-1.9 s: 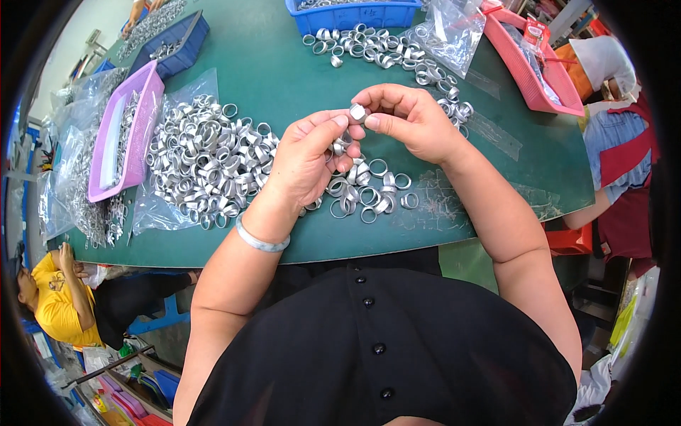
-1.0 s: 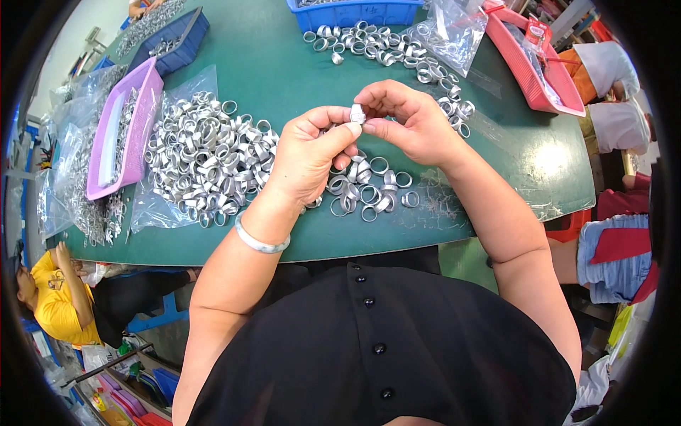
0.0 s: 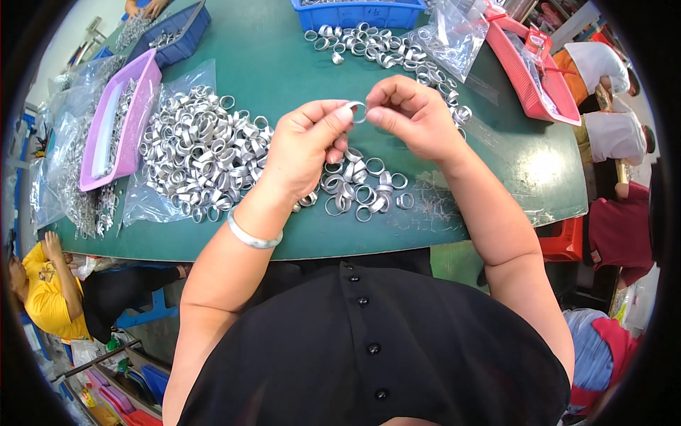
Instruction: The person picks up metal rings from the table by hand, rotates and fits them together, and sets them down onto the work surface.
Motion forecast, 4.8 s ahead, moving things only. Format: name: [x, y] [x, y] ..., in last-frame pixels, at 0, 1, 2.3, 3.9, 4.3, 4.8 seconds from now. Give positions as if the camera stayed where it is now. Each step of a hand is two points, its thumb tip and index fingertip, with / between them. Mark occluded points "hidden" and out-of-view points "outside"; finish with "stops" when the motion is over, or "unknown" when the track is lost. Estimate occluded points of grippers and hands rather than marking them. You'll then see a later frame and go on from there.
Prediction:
silver metal ring: [355, 112] [328, 113] hidden hidden hidden hidden
silver metal ring: hidden [376, 111] [350, 110] hidden hidden hidden
silver metal ring: hidden hidden [371, 124] [364, 108] [358, 102] [359, 105]
handful of silver rings: hidden [320, 134] [324, 126] [336, 140] [344, 141] [342, 142]
left hand: [349, 112]/[354, 110] [310, 94]/[334, 96] [346, 110]/[350, 114] [360, 124]/[358, 114] [345, 109]/[355, 116] [345, 110]/[352, 120]
right hand: [371, 116]/[373, 104] [386, 125]/[381, 112] [367, 125]/[364, 118] [377, 107]/[370, 103] [385, 95]/[374, 95] [407, 129]/[403, 95]

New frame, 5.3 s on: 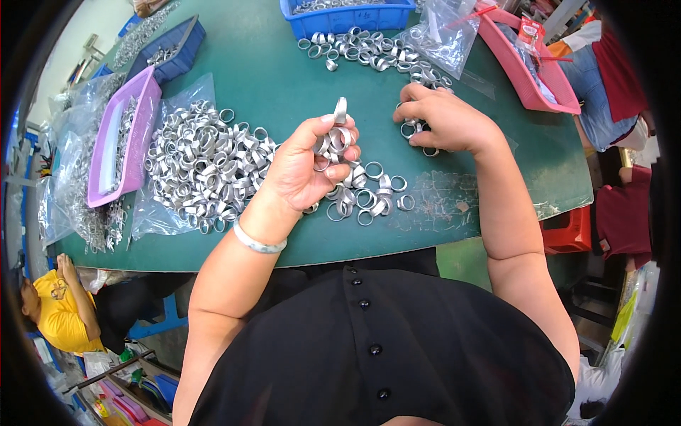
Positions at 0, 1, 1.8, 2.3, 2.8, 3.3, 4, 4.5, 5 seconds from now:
silver metal ring: hidden [382, 124] [376, 130] [369, 107] [363, 115] [356, 112] [354, 133] stops
handful of silver rings: hidden hidden hidden hidden hidden [397, 146] [394, 134] [400, 92] [401, 106]
left hand: [328, 115]/[347, 124] [296, 160]/[302, 145] [347, 160]/[348, 145] [359, 135]/[351, 120] [365, 125]/[358, 117] [356, 122]/[353, 115] [361, 150]/[345, 99] [350, 142]/[352, 123] [351, 147]/[352, 119]
right hand: [420, 138]/[403, 118] [399, 128]/[382, 115] [391, 136]/[379, 124] [376, 117]/[373, 111] [378, 132]/[372, 118] [402, 161]/[391, 144] [393, 147]/[390, 133] [406, 87]/[392, 84] [399, 87]/[387, 82]

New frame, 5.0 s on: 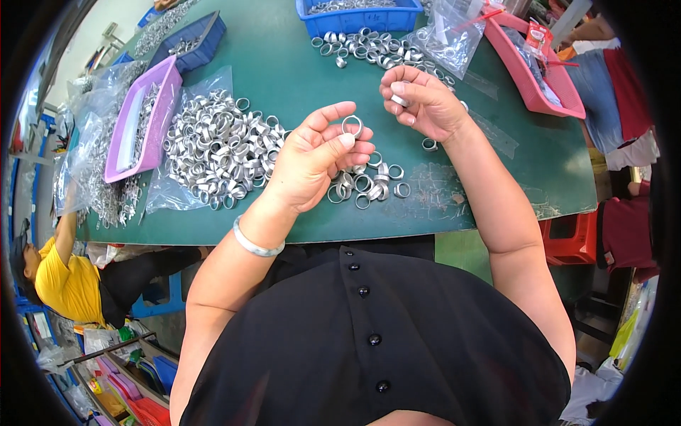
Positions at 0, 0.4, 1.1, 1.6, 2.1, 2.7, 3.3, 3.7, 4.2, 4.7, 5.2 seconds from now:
silver metal ring: [352, 126] [351, 129] [351, 133] [338, 153] hidden hidden [341, 153] [336, 151] hidden hidden hidden
handful of silver rings: [400, 100] [395, 113] [389, 108] [380, 109] [377, 124] [381, 110] [384, 102] [384, 102] [376, 121] [384, 116] hidden
silver metal ring: hidden hidden hidden hidden hidden [363, 129] [356, 122] [348, 121] [339, 137] [336, 135] hidden
left hand: [350, 133]/[354, 110] [352, 140]/[343, 104] [351, 138]/[346, 107] [346, 127]/[356, 117] [359, 121]/[370, 125] [365, 137]/[364, 132] [346, 123]/[355, 125] [336, 122]/[353, 121] [371, 126]/[367, 122] [364, 127]/[361, 108] [355, 124]/[357, 105]
right hand: [398, 82]/[388, 78] [369, 127]/[366, 123] [380, 122]/[366, 110] [381, 125]/[360, 91] [378, 136]/[357, 109] [375, 125]/[360, 111] [372, 115]/[363, 100] [379, 113]/[366, 80] [372, 133]/[350, 70] [377, 127]/[353, 87] [369, 124]/[354, 102]

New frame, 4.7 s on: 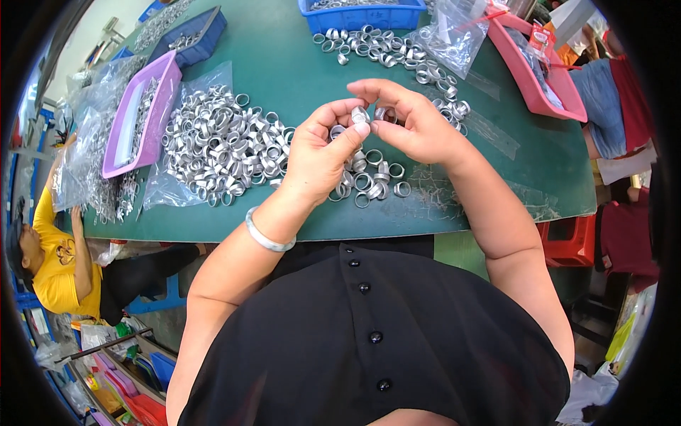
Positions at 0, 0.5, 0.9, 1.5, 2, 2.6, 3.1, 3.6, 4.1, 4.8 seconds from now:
silver metal ring: [360, 115] [356, 113] [347, 116] [331, 137] hidden hidden hidden hidden hidden hidden
silver metal ring: hidden [385, 109] [386, 104] [371, 108] [364, 120] [358, 117] [369, 123] [373, 124] [426, 75] hidden
left hand: [366, 125]/[363, 106] [357, 122]/[359, 103] [336, 115]/[355, 100] [320, 110]/[341, 119] [345, 109]/[362, 120] [344, 113]/[354, 120] [347, 120]/[357, 117] [367, 130]/[368, 126] [356, 152]/[351, 149] [361, 164]/[358, 144]
right hand: [379, 125]/[356, 84] [371, 122]/[356, 99] [378, 117]/[360, 93] [372, 122]/[356, 83] [365, 135]/[353, 75] [369, 127]/[355, 79] [371, 119]/[360, 103] [372, 120]/[360, 103] [431, 75]/[427, 60] [440, 161]/[431, 143]

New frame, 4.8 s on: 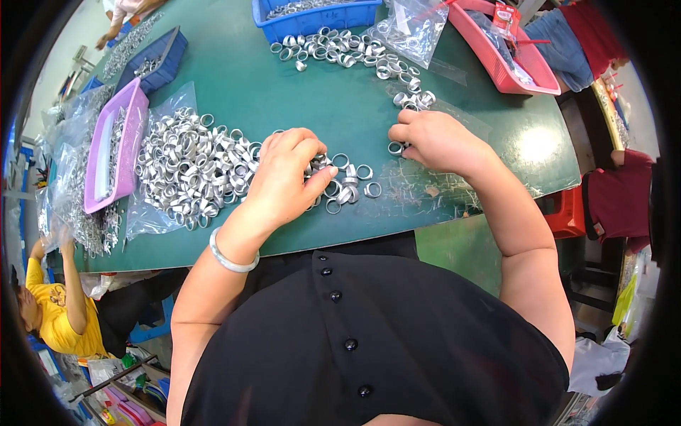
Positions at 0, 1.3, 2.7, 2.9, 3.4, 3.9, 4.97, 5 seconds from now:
silver metal ring: [395, 147] [379, 144] [335, 114] [335, 114] [322, 117] [317, 118] [316, 142] [315, 142]
silver metal ring: hidden hidden hidden [357, 152] [359, 160] [352, 140] [334, 114] [335, 114]
left hand: [328, 170]/[322, 150] [341, 165]/[334, 145] [324, 110]/[333, 109] [327, 112]/[337, 107] [315, 106]/[322, 104] [301, 113]/[325, 105] [320, 116]/[328, 121] [322, 116]/[328, 121]
right hand: [411, 155]/[399, 138] [394, 151]/[392, 138] [342, 115]/[329, 102] [344, 115]/[334, 104] [366, 151]/[356, 146] [360, 145]/[358, 135] [350, 127]/[349, 119] [350, 127]/[348, 119]

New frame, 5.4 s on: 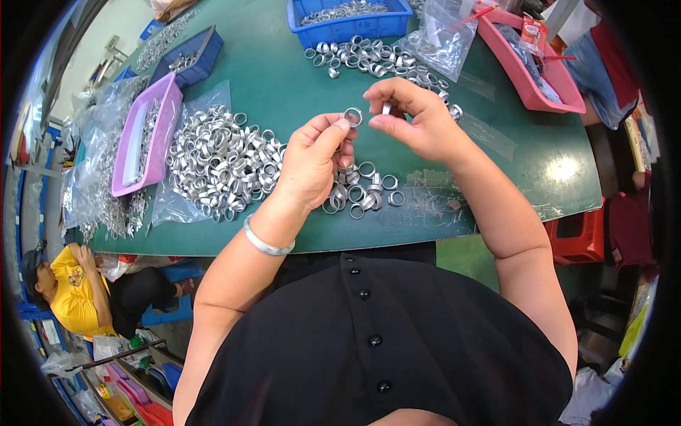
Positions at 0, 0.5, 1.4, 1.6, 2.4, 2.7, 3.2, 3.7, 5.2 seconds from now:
silver metal ring: [352, 117] [340, 134] hidden hidden hidden hidden hidden hidden hidden
silver metal ring: [386, 109] [374, 107] [359, 117] [353, 116] hidden hidden [339, 138] hidden hidden
silver metal ring: hidden hidden [380, 115] [379, 116] [359, 123] [362, 123] [350, 119] hidden hidden
silver metal ring: hidden hidden hidden hidden hidden hidden [374, 112] [373, 119] [370, 140]
left hand: [346, 120]/[351, 122] [337, 125]/[350, 114] [349, 116]/[355, 117] [340, 115]/[353, 117] [351, 125]/[367, 129] [349, 118]/[361, 126] [334, 115]/[356, 121] [367, 125]/[369, 113] [369, 148]/[370, 132]
right hand: [377, 124]/[370, 102] [378, 112]/[361, 102] [378, 125]/[359, 96] [377, 125]/[359, 98] [369, 137]/[360, 114] [374, 131]/[364, 112] [388, 121]/[363, 92] [393, 126]/[366, 85] [378, 128]/[358, 89]

